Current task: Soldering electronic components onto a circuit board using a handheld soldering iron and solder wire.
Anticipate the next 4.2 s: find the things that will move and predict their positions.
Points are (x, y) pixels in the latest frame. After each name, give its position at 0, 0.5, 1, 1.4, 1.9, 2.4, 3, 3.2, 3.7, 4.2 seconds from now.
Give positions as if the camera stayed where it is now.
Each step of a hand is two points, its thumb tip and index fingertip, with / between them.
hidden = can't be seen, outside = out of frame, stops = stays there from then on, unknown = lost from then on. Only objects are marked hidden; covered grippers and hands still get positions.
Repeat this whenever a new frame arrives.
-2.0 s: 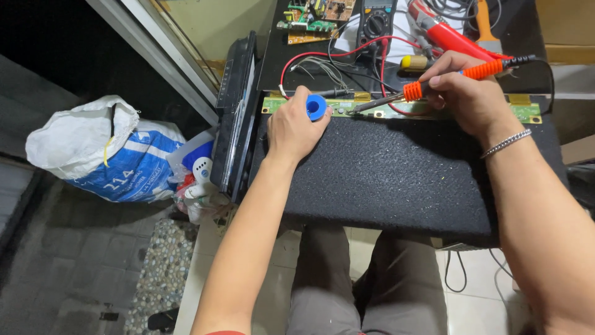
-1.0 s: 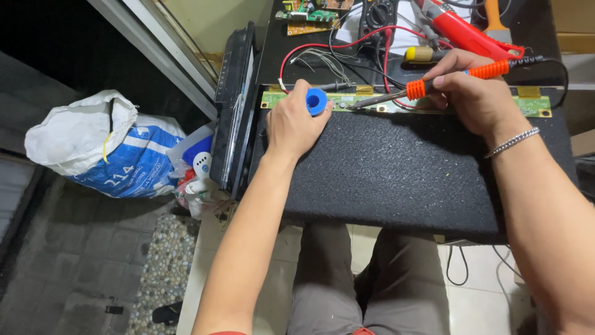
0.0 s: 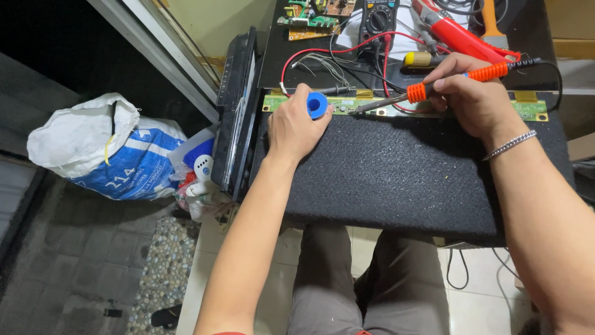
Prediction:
orange soldering iron: (447, 82) (449, 80) (449, 81) (451, 80) (453, 79) (453, 78) (452, 78) (451, 78) (455, 75) (538, 42)
right hand: (437, 87)/(434, 82) (438, 84)/(436, 81) (439, 84)/(437, 81) (439, 82)/(438, 80) (441, 81)/(440, 79) (441, 80)/(440, 79) (441, 80)/(442, 78) (440, 80)/(439, 79) (445, 76)/(440, 76) (550, 31)/(531, 30)

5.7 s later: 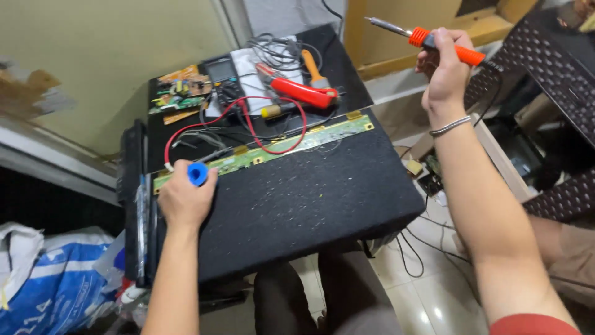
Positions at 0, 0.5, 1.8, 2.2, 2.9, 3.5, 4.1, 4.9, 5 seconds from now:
orange soldering iron: (435, 44) (299, 110) (293, 133) stops
right hand: (442, 31)/(440, 39) (291, 103)/(298, 109) (282, 130)/(284, 134) stops

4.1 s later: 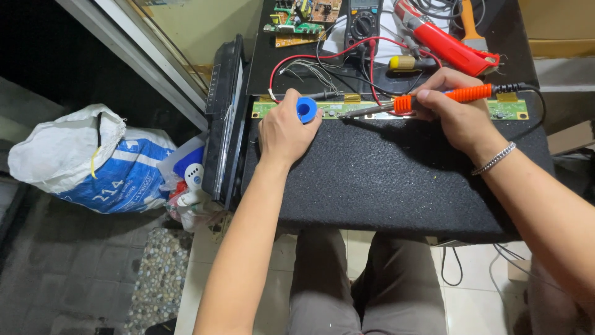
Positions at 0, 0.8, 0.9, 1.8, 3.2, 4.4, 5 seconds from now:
blue solder wire spool: (305, 110) (306, 110) (305, 110) (305, 109) (313, 118) stops
left hand: (321, 111)/(300, 109) (321, 111)/(300, 110) (320, 111)/(300, 110) (320, 111)/(300, 110) (323, 124)/(309, 112) stops

